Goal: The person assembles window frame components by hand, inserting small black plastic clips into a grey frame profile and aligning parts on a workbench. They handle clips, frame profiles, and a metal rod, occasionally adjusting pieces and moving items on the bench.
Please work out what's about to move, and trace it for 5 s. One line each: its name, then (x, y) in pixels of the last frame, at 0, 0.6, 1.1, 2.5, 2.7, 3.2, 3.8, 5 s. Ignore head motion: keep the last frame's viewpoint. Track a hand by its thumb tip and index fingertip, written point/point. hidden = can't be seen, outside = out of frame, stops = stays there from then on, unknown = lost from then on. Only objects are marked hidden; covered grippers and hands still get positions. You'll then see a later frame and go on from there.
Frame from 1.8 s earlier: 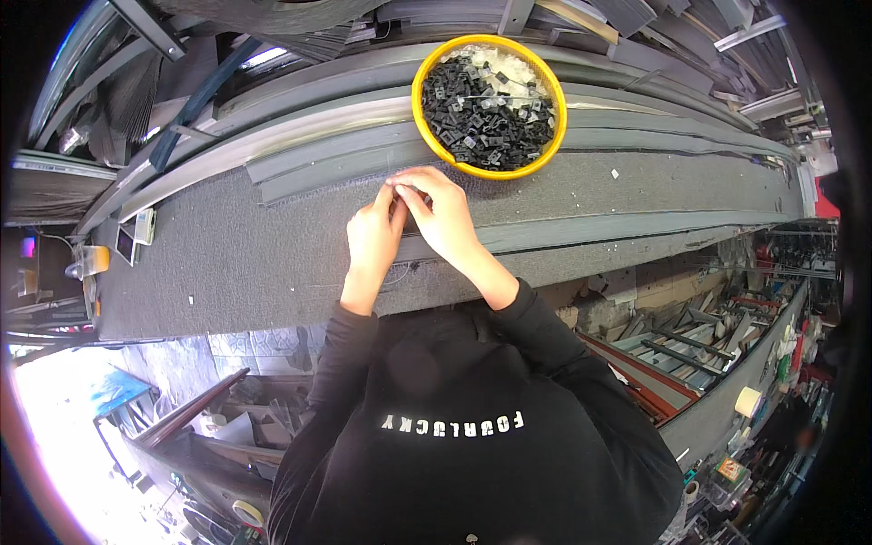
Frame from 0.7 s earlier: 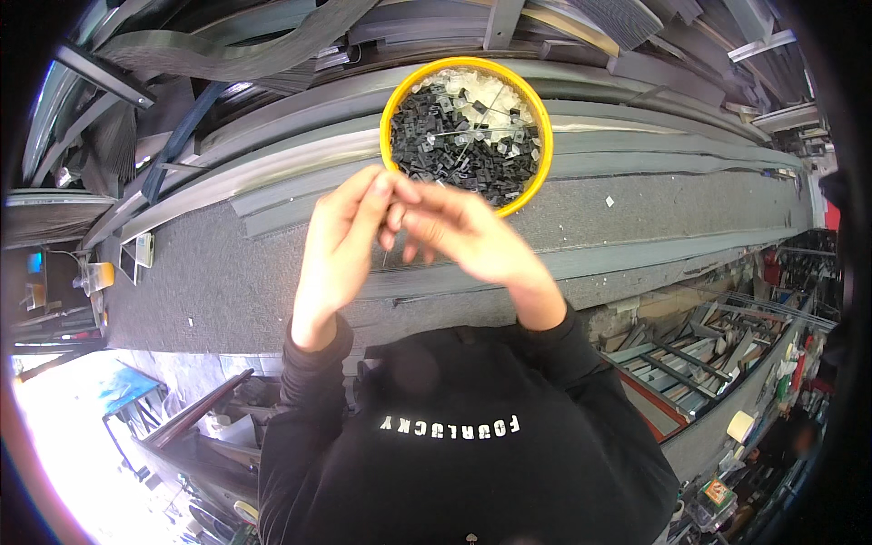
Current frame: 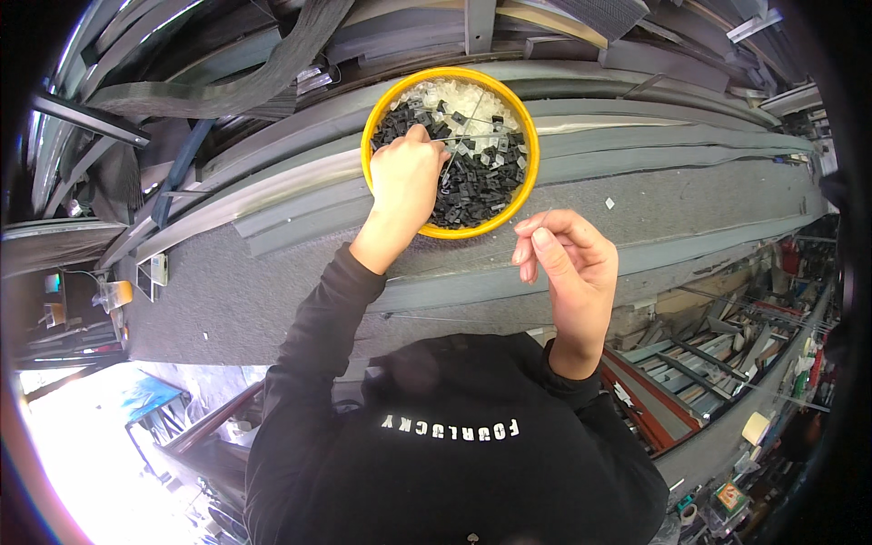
thin grey cord: (520, 234) (433, 255) (427, 254) (426, 262) (428, 262) (425, 268) (427, 281) (428, 296)
small clear plastic clip: hidden (426, 244) (423, 249) (420, 256) (422, 258) (421, 265) (424, 280) hidden
left hand: (445, 157)/(439, 151) (400, 243)/(425, 228) (401, 256)/(426, 237) (405, 273)/(415, 245) (413, 276)/(416, 246) (418, 282)/(416, 257) (420, 292)/(422, 274) (423, 320)/(434, 310)
right hand: (537, 235)/(518, 224) (435, 265)/(434, 275) (428, 264)/(428, 272) (425, 272)/(428, 263) (424, 273)/(427, 263) (427, 278)/(427, 270) (424, 286)/(426, 278) (438, 272)/(419, 289)

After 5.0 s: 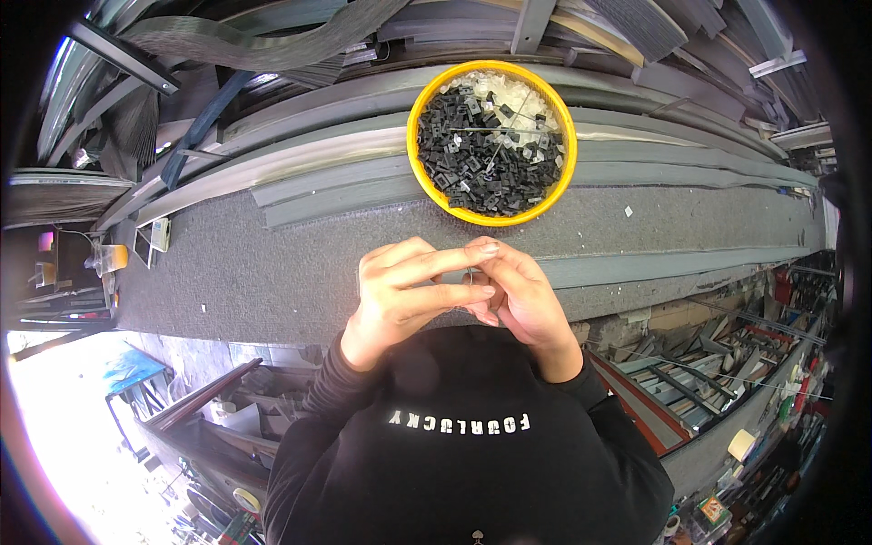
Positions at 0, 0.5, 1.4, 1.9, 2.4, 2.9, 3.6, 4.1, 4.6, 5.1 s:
thin grey cord: (473, 275) (466, 278) (473, 275) (461, 251) (466, 250) (453, 256) (466, 259) (455, 268) (454, 270) (462, 263)
small clear plastic clip: hidden hidden hidden hidden hidden (474, 261) (466, 266) (460, 270) (458, 277) (468, 266)
left hand: (464, 301)/(481, 289) (462, 288)/(473, 264) (443, 295)/(459, 283) (447, 252)/(466, 256) (440, 255)/(461, 250) (426, 247)/(422, 239) (464, 270)/(469, 258) (446, 259)/(451, 273) (443, 259)/(448, 266) (447, 261)/(452, 265)
right hand: (484, 252)/(463, 269) (481, 255)/(466, 268) (465, 264)/(468, 284) (467, 257)/(474, 255) (471, 262)/(468, 247) (478, 262)/(472, 252) (477, 257)/(462, 259) (467, 269)/(468, 277) (458, 287)/(468, 287) (464, 272)/(459, 254)

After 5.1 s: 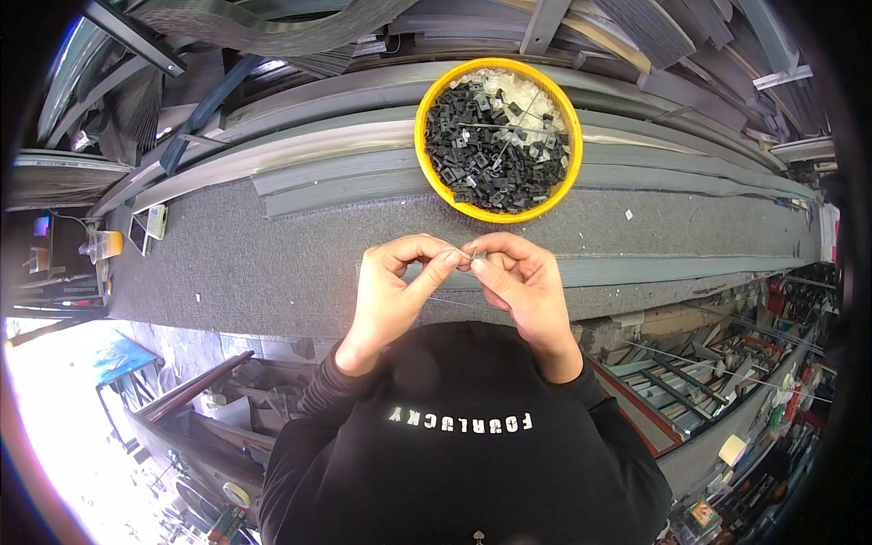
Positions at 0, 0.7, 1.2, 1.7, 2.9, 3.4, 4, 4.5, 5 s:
thin grey cord: (469, 258) (454, 253) (456, 258) (454, 250) (469, 259) (457, 258) (439, 259) (451, 310) (534, 418)
small clear plastic clip: (474, 260) (476, 259) (477, 258) hidden hidden (457, 259) (450, 268) (398, 261) hidden
left hand: (454, 255)/(458, 259) (435, 250)/(454, 253) (434, 255)/(434, 248) (439, 254)/(443, 238) (465, 265)/(469, 248) (449, 247)/(448, 245) (415, 229)/(427, 238) (315, 241)/(301, 220) (419, 311)/(427, 293)
right hand: (470, 267)/(465, 248) (470, 270)/(464, 237) (484, 266)/(478, 253) (466, 268)/(468, 240) (471, 266)/(474, 270) (464, 266)/(457, 258) (458, 271)/(450, 261) (470, 330)/(482, 319) (613, 502)/(608, 504)

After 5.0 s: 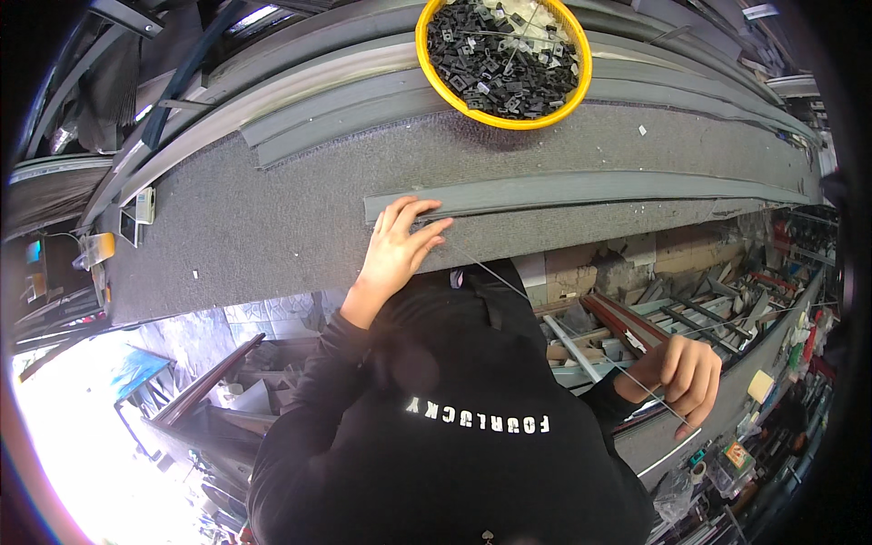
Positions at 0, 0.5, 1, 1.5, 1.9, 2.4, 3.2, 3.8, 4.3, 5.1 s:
long grey pleated frame strip: (593, 187) (593, 187) (593, 187) (561, 194) (554, 200) (553, 204) (571, 201) (580, 196) stops
thin grey cord: (586, 343) (564, 274) (443, 241) (498, 240) (509, 253) (502, 256) (455, 274) (438, 234) (437, 207) (457, 221)
left hand: (439, 243)/(445, 221) (397, 252)/(413, 227) (398, 241)/(419, 232) (410, 236)/(406, 228) (420, 252)/(419, 242) (425, 254)/(426, 243) (404, 197)/(400, 191) (404, 194)/(401, 191) (410, 210)/(409, 198) (418, 228)/(427, 218)
right hand: (685, 428)/(679, 432) (614, 298)/(613, 280) (428, 242)/(441, 232) (431, 238)/(436, 235) (442, 250)/(447, 248) (445, 251)/(441, 248) (462, 284)/(459, 298) (429, 218)/(420, 215) (440, 198)/(427, 203) (436, 211)/(439, 211)

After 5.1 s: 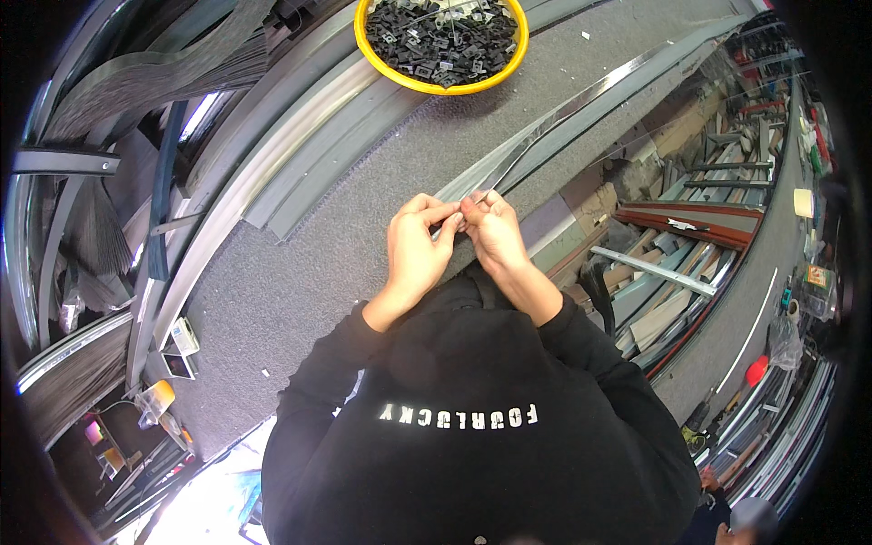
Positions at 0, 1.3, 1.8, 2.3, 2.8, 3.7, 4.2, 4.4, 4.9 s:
long grey pleated frame strip: (565, 117) (553, 118) (557, 118) (594, 111) stops
thin grey cord: (484, 195) (569, 183) (565, 198) (625, 130) (677, 88) (676, 83) (674, 78) (675, 108) (713, 108)
left hand: (456, 217)/(458, 204) (445, 226)/(424, 201) (437, 241)/(422, 217) (426, 211)/(407, 196) (634, 92)/(624, 64) (627, 87)/(621, 64) (623, 91)/(615, 66) (591, 113)/(584, 88) (379, 294)/(373, 261)
right hand: (460, 196)/(463, 195) (472, 224)/(481, 229) (481, 216)/(492, 217) (618, 133)/(619, 130) (641, 88)/(644, 91) (637, 88)/(638, 89) (646, 86)/(650, 89) (660, 115)/(665, 115) (677, 139)/(678, 131)

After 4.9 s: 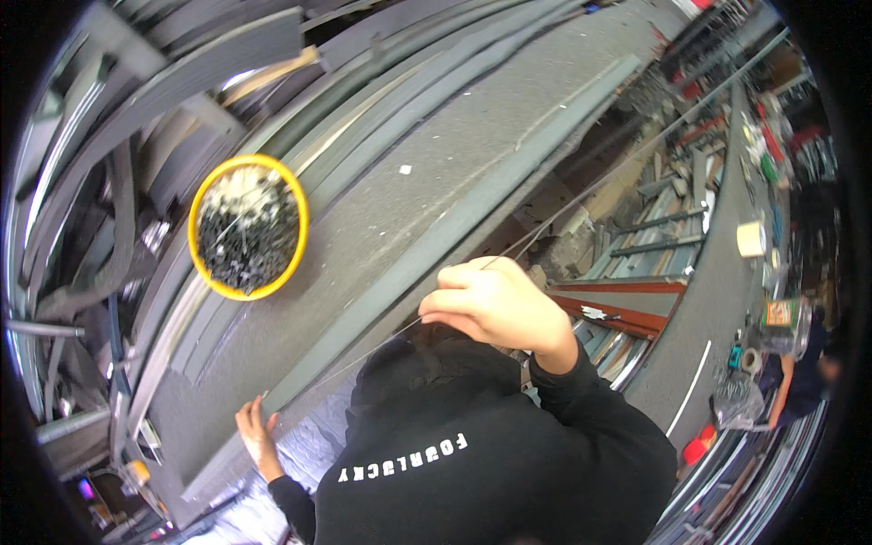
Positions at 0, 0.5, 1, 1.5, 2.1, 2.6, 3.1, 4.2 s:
thin grey cord: (511, 249) (529, 218) (550, 189) (553, 181) (553, 183) (547, 179) (648, 85) (609, 117)
left hand: (271, 420)/(257, 399) (241, 446)/(226, 435) (452, 246)/(427, 226) (444, 262)/(426, 230) (440, 257)/(426, 231) (489, 220)/(489, 218) outside/(564, 13) (610, 97)/(587, 77)
right hand: (431, 321)/(435, 310) (466, 257)/(474, 253) (466, 251)/(484, 246) (459, 247)/(479, 246) (458, 234)/(485, 240) (503, 225)/(510, 215) (720, 170)/(709, 168) (608, 105)/(611, 105)

